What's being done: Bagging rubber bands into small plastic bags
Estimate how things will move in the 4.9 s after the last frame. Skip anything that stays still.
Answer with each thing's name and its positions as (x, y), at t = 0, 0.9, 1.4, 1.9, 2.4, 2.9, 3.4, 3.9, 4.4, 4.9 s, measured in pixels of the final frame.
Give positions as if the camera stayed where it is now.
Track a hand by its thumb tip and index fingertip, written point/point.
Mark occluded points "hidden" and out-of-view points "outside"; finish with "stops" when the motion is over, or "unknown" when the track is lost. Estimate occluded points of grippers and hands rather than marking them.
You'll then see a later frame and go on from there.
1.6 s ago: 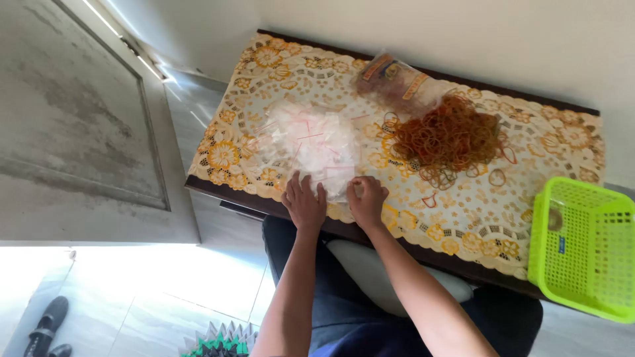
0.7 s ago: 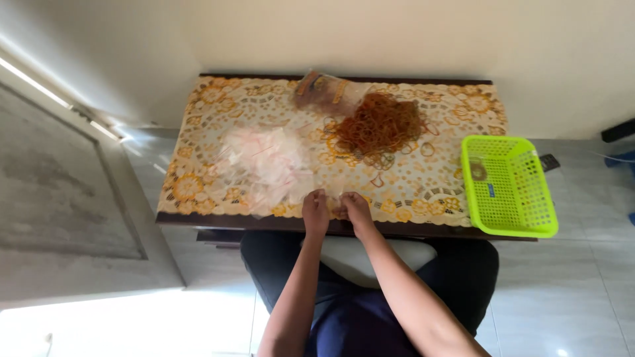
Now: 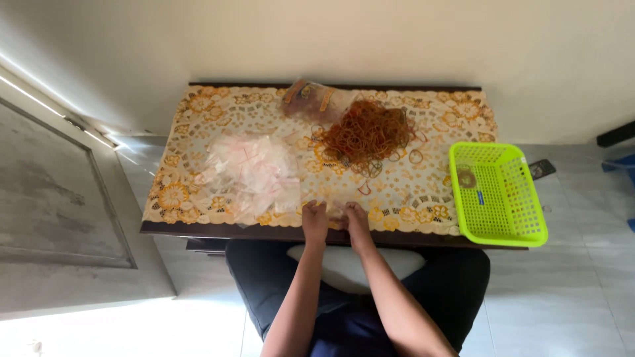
small clear zip bag: (335, 210) (355, 205) (347, 213) (343, 211) (345, 204) (346, 207) (350, 209) (353, 212) stops
left hand: (322, 203)/(315, 201) (351, 193)/(336, 184) (342, 209)/(348, 209) (355, 209)/(353, 209) (353, 205)/(353, 205) (348, 217)/(341, 210) (348, 217)/(343, 215) (349, 212)/(346, 207) (347, 212)/(345, 213) (345, 215)/(343, 206)
right hand: (344, 207)/(344, 209) (366, 203)/(364, 202) (349, 211)/(347, 206) (354, 214)/(353, 207) (359, 209)/(355, 204) (357, 212)/(355, 209) (359, 215)/(357, 213) (357, 213)/(354, 211) (356, 208)/(355, 205) (359, 212)/(364, 204)

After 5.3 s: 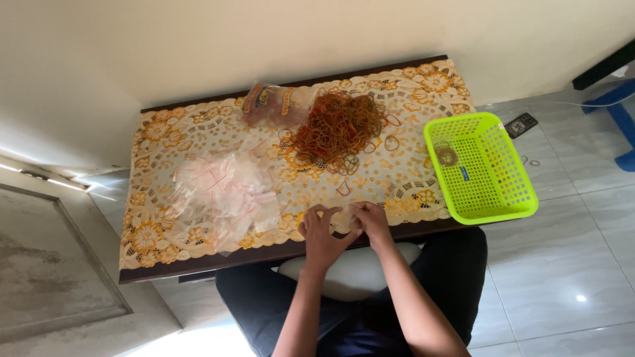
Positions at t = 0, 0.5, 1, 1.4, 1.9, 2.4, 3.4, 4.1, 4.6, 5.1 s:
small clear zip bag: (343, 220) (343, 235) (316, 223) (324, 221) (326, 223) (327, 221) (324, 221) (319, 222) (323, 224) (325, 227)
tan rubber band: hidden hidden hidden hidden hidden (357, 153) (356, 146) (361, 197) (347, 212) (350, 214)
left hand: (359, 231)/(340, 209) (358, 256)/(355, 219) (296, 204)/(327, 199) (305, 203)/(336, 200) (307, 205)/(340, 203) (309, 203)/(340, 201) (307, 202)/(338, 201) (301, 205)/(333, 202) (305, 206)/(338, 206) (310, 208)/(342, 214)
right hand: (352, 210)/(349, 209) (340, 227)/(344, 230) (358, 200)/(350, 207) (363, 188)/(362, 185) (350, 152)/(356, 145) (357, 151)/(360, 149) (356, 143)/(356, 142) (362, 194)/(364, 195) (350, 210)/(353, 205) (356, 209)/(355, 204)

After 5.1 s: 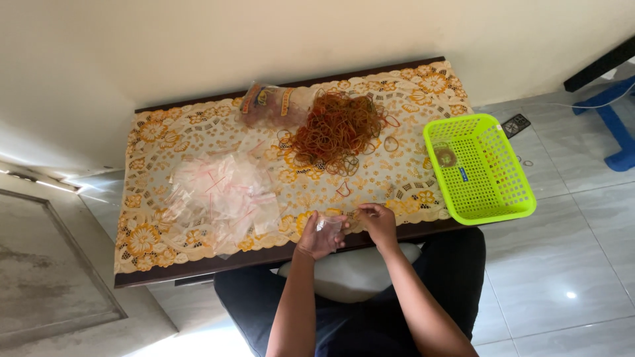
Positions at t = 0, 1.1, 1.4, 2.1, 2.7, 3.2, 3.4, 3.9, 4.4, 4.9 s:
left hand: (313, 210)/(345, 216) (310, 207)/(342, 220) (310, 208)/(341, 225) (313, 206)/(340, 228) (302, 207)/(331, 223) (302, 208)/(328, 224) (303, 208)/(329, 224) (304, 207)/(329, 224) (315, 207)/(343, 219) (325, 207)/(350, 214)
right hand: (360, 211)/(358, 206) (363, 210)/(359, 212) (355, 216)/(356, 221) (363, 211)/(359, 215) (353, 223)/(358, 237) (355, 218)/(364, 228) (354, 219)/(365, 227) (355, 220)/(370, 226) (366, 219)/(374, 225) (348, 225)/(361, 231)

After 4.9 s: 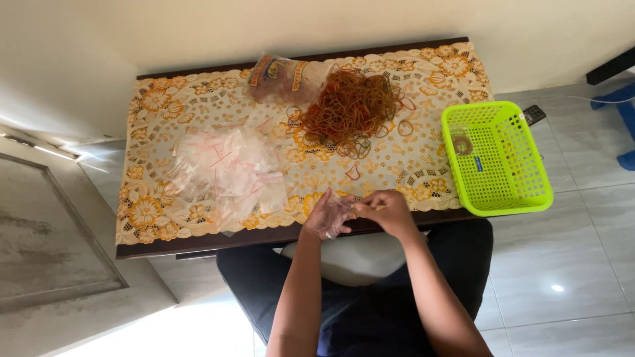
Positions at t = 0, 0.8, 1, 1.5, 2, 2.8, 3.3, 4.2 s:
tan rubber band: (354, 205) (336, 205) (344, 200) (345, 201) (343, 203) (346, 198) (347, 206) hidden
left hand: (330, 189)/(356, 197) (338, 189)/(352, 198) (343, 191)/(357, 208) (344, 190)/(362, 221) (342, 193)/(361, 223) (335, 195)/(358, 213) (336, 198)/(357, 211) (336, 199)/(353, 200)
right hand: (355, 208)/(368, 214) (339, 205)/(350, 208) (345, 197)/(356, 204) (348, 195)/(358, 204) (344, 197)/(357, 205) (350, 197)/(363, 201) (347, 204)/(357, 202) (337, 207)/(334, 211)

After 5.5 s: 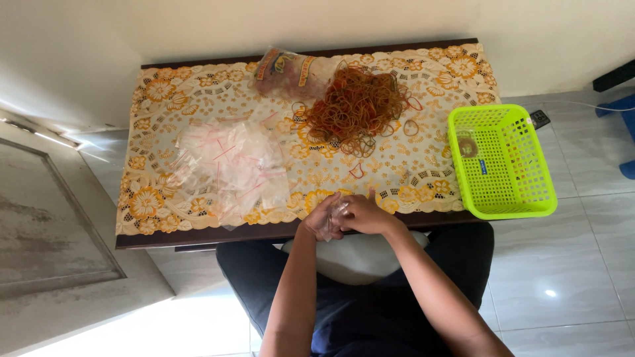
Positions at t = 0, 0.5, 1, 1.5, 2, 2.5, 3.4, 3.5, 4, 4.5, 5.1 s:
small clear zip bag: (334, 218) (341, 213) (346, 198) (350, 195) (352, 198) (353, 196) (355, 195) (355, 193) (358, 195) (351, 207) (349, 205)
left hand: (339, 194)/(351, 207) (335, 189)/(356, 206) (347, 198)/(347, 200) (347, 198)/(348, 200) (348, 200)/(344, 205) (343, 199)/(344, 200) (347, 200)/(344, 204) (343, 197)/(343, 201) (345, 200)/(344, 202) (323, 196)/(344, 199) (333, 185)/(361, 200)
right hand: (334, 220)/(343, 225) (350, 207)/(353, 204) (359, 195)/(359, 194) (363, 192)/(366, 192) (365, 190)/(365, 190) (367, 192)/(368, 191) (371, 190)/(371, 188) (370, 190)/(372, 188) (374, 188)/(376, 188) (364, 196)/(362, 197) (356, 192)/(357, 195)

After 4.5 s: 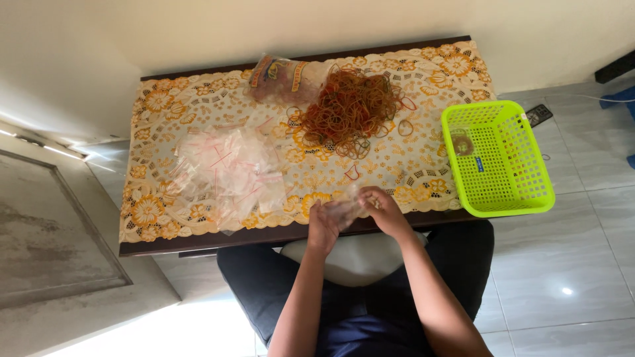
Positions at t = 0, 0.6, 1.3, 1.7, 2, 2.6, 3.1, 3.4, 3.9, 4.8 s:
small clear zip bag: (345, 209) (343, 208) (339, 195) (335, 192) (336, 193) (331, 194) (334, 198) (332, 198) (336, 199) (330, 198)
tan rubber band: hidden hidden hidden (385, 129) (381, 131) (387, 133) (361, 189) (363, 195) (368, 196) (358, 209)
left hand: (318, 199)/(339, 201) (327, 188)/(356, 202) (327, 178)/(355, 179) (318, 176)/(352, 179) (318, 176)/(352, 179) (315, 178)/(349, 181) (314, 182)/(349, 185) (313, 182)/(347, 185) (319, 183)/(352, 188) (311, 184)/(344, 185)
right hand: (358, 198)/(356, 199) (349, 194)/(351, 197) (347, 179)/(345, 179) (386, 127)/(388, 126) (381, 129)/(382, 126) (386, 133)/(385, 135) (370, 187)/(368, 187) (368, 192)/(369, 193) (375, 184)/(373, 184) (360, 207)/(359, 213)

